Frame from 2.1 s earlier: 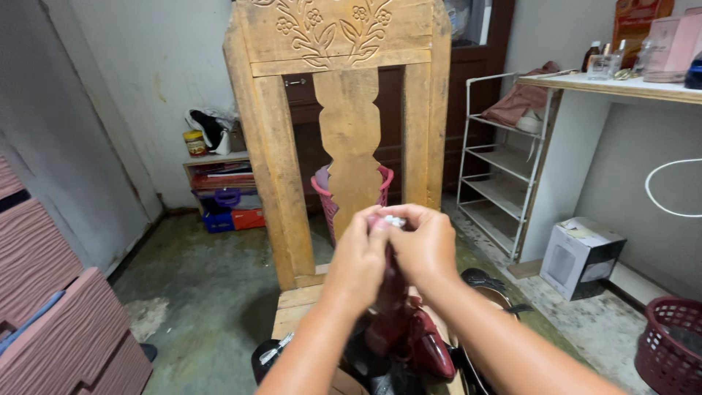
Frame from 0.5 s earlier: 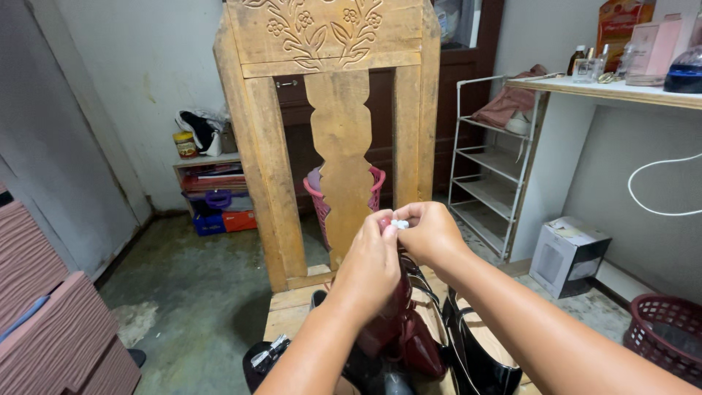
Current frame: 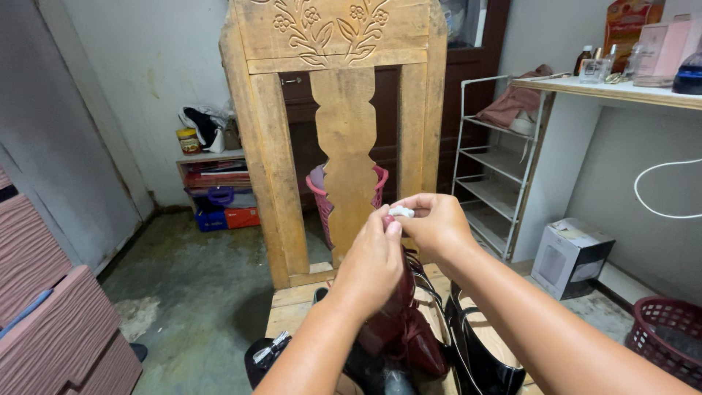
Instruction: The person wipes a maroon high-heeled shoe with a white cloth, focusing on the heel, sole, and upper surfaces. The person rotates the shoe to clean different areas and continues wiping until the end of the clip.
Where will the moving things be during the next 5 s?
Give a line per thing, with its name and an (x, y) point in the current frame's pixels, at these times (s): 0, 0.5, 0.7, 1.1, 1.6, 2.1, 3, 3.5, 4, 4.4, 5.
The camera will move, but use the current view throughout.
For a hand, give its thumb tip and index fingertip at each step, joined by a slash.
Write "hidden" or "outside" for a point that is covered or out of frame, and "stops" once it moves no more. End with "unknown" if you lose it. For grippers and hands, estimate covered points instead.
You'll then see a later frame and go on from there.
maroon high-heeled shoe: (397, 291) (401, 292) (390, 290) (393, 288) (380, 285) (387, 285) (389, 280) (391, 278) (393, 277) (392, 277) (386, 273)
white cloth: (401, 212) (407, 213) (398, 208) (398, 209) (372, 208) (373, 207) (387, 221) (406, 213) (392, 196) (391, 208) (370, 205)
left hand: (393, 221)/(385, 206) (398, 221)/(390, 209) (383, 215)/(382, 205) (387, 221)/(389, 218) (366, 217)/(383, 217) (378, 223)/(391, 217) (372, 217)/(381, 215) (374, 216)/(379, 196) (380, 230)/(407, 181) (375, 232)/(406, 190) (376, 206)/(377, 201)
right hand: (390, 215)/(389, 208) (396, 214)/(398, 207) (396, 217)/(394, 209) (403, 214)/(397, 202) (376, 214)/(373, 197) (375, 210)/(370, 194) (396, 221)/(391, 209) (408, 212)/(409, 198) (397, 204)/(406, 182) (401, 206)/(415, 194) (388, 218)/(386, 204)

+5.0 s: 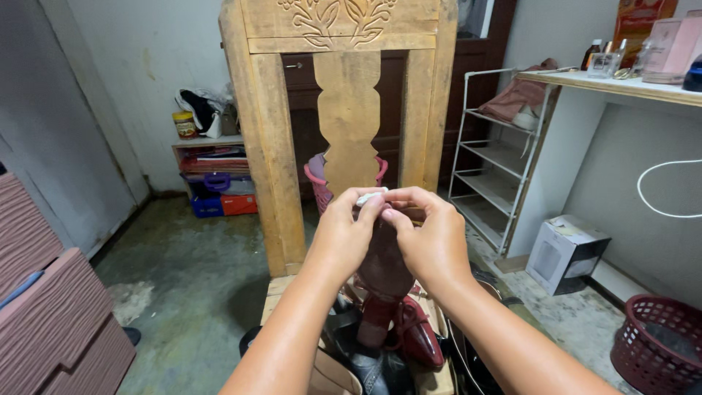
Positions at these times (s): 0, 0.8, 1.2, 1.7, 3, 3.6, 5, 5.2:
maroon high-heeled shoe: (384, 267) (395, 259) stops
white cloth: (370, 197) (370, 206) (367, 226) (371, 230) (366, 214) (369, 212) (370, 231) (372, 225)
left hand: (377, 198)/(377, 193) (369, 202)/(369, 192) (366, 228)/(365, 217) (377, 221)/(376, 212) (365, 213)/(365, 206) (369, 209)/(367, 202) (368, 225)/(367, 217) (370, 217)/(370, 210)
right hand: (388, 211)/(387, 197) (383, 205)/(390, 180) (381, 211)/(398, 201) (385, 210)/(396, 201) (380, 217)/(391, 210) (381, 214)/(393, 205) stops

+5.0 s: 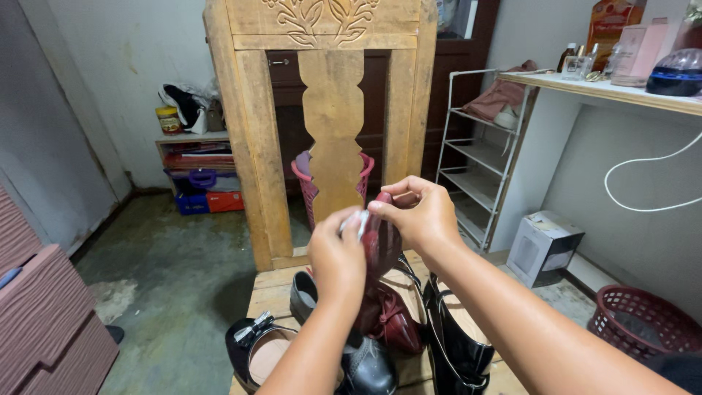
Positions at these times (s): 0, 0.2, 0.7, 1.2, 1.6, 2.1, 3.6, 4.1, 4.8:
white cloth: (356, 223) (359, 216) (352, 231) (361, 228) (359, 245) (357, 254) (361, 235) (355, 251) (373, 220)
left hand: (354, 216)/(354, 209) (356, 208)/(357, 202) (357, 224)/(355, 217) (366, 224)/(361, 221) (364, 252)/(359, 251) (352, 251)/(351, 248) (351, 242)/(352, 216) (355, 261)/(349, 246) (368, 233)/(364, 218)

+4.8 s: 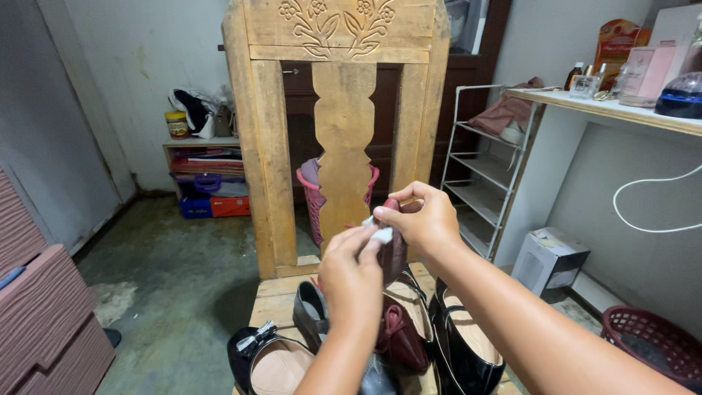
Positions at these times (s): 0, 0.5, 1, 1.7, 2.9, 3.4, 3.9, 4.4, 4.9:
maroon high-heeled shoe: (391, 257) (387, 255) (380, 256) (380, 255) (389, 253) (394, 256) (399, 270) (402, 255) (400, 237)
white cloth: (378, 232) (367, 256) (351, 289) (345, 262) (375, 270) (371, 258) (367, 271) (369, 228) (369, 210)
left hand: (372, 244)/(369, 229) (360, 267)/(356, 245) (349, 287)/(342, 275) (350, 264)/(344, 257) (377, 278)/(368, 273) (376, 267)/(369, 262) (376, 281)/(366, 271) (371, 228)/(363, 223) (368, 215)/(362, 207)
right hand: (379, 213)/(391, 204) (383, 210)/(400, 203) (383, 209)/(400, 204) (383, 210)/(400, 202) (396, 214)/(413, 210) (396, 225)/(424, 212) (417, 234)/(435, 234) (453, 245)/(437, 241) (447, 233)/(431, 222)

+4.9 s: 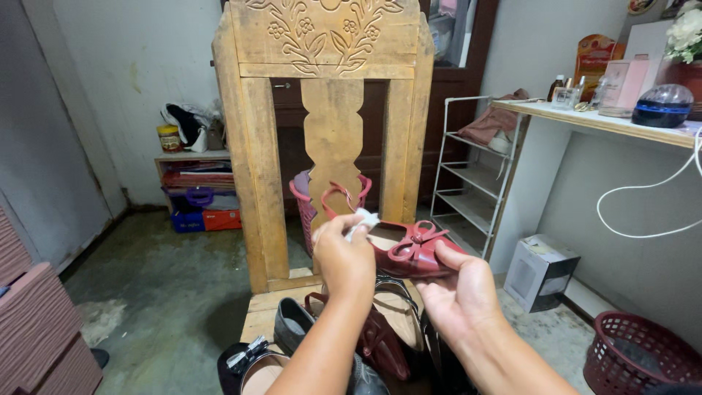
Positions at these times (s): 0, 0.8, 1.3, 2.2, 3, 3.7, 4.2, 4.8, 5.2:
maroon high-heeled shoe: (395, 248) (403, 248) (399, 244) (380, 236) (391, 241) (386, 225) (387, 225) (395, 241) (385, 248)
white cloth: (363, 222) (404, 215) (404, 209) (360, 211) (397, 200) (346, 198) (362, 194) (386, 204) (372, 209)
left hand: (362, 226)/(356, 218) (399, 221)/(395, 214) (397, 212)/(395, 208) (360, 209)/(357, 209) (396, 203)/(393, 197) (338, 201)/(340, 199) (362, 194)/(360, 193) (388, 210)/(385, 203) (359, 223)/(362, 211)
right hand: (440, 243)/(425, 232) (433, 224)/(411, 213) (435, 211)/(414, 203) (424, 208)/(408, 199) (430, 210)/(419, 195) (451, 183)/(436, 172) (456, 188)/(444, 174) (418, 193)/(407, 187) (389, 196)/(375, 198)

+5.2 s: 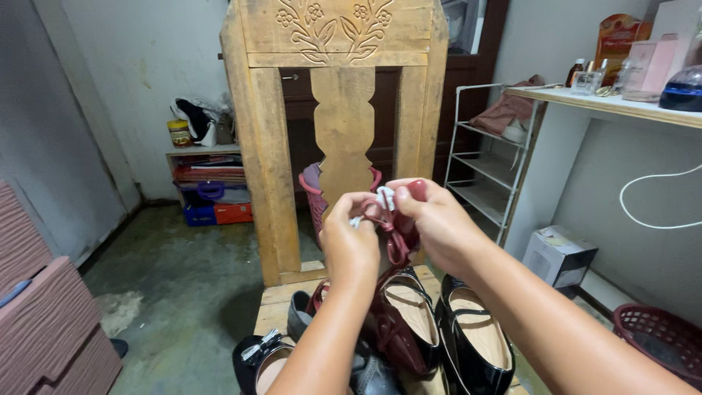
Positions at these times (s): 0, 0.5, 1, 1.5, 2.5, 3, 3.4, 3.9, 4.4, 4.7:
maroon high-heeled shoe: (395, 239) (376, 259) (389, 262) (374, 260) (375, 255) (360, 260) (362, 291) (370, 292) stops
white cloth: (382, 200) (362, 234) (400, 163) (386, 159) (411, 161) (419, 160) (379, 214) (379, 204) (377, 210) (392, 225)
left hand: (369, 215)/(371, 203) (351, 236)/(360, 226) (378, 166)/(382, 161) (376, 171)/(372, 147) (395, 210)/(384, 184) (367, 179)/(357, 173) (356, 197)/(365, 181) (365, 219)/(386, 192) (368, 203)/(383, 192) (385, 199)/(376, 199)
right hand: (398, 187)/(384, 189) (379, 196)/(371, 194) (397, 174)/(391, 191) (387, 186)/(369, 161) (417, 161)/(408, 154) (428, 164)/(437, 151) (379, 219)/(381, 204) (381, 212)/(391, 197) (385, 219)/(384, 201) (391, 231)/(392, 215)

